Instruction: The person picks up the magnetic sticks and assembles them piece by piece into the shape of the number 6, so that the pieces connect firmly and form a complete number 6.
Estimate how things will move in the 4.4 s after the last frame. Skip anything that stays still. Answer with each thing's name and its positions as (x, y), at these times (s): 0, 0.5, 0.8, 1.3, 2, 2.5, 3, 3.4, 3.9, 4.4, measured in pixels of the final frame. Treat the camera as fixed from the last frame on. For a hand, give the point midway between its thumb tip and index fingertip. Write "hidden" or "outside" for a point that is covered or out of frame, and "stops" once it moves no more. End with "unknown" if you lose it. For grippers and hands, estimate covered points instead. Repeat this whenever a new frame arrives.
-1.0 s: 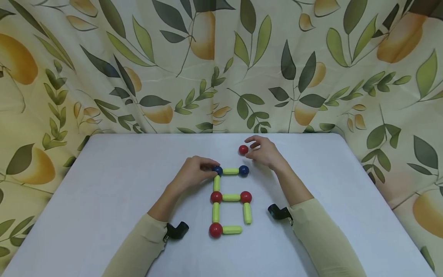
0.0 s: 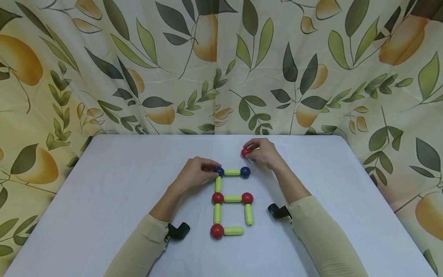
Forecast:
red magnetic ball: (246, 153) (247, 156) (251, 158) (256, 164) (260, 179) (258, 199) (257, 213) (254, 222) (252, 228) (252, 231)
right hand: (253, 152) (255, 154) (259, 157) (264, 164) (268, 178) (265, 199) (263, 214) (261, 223) (260, 228) (257, 232)

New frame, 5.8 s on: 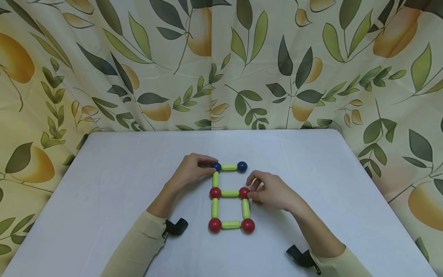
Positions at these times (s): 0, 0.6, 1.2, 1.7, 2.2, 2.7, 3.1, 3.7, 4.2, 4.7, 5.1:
left hand: (224, 166) (225, 166) (225, 166) (224, 166) (225, 170) (231, 199) (241, 215) (244, 227) stops

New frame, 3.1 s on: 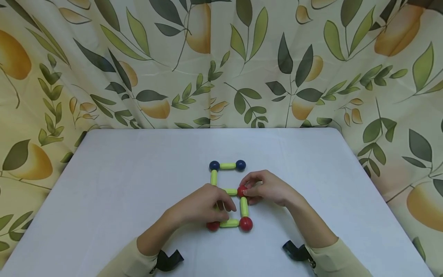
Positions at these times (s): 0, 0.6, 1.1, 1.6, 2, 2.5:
red magnetic ball: (246, 224) (246, 224) (246, 224) (245, 223) (245, 222) (244, 212)
magnetic assembly of green sticks with red and blue balls: (228, 192) (228, 192) (227, 191) (228, 191) (227, 190) (227, 183)
left hand: (239, 214) (242, 225) (240, 225) (241, 224) (241, 223) (241, 213)
right hand: (249, 190) (250, 190) (249, 190) (250, 190) (250, 189) (249, 180)

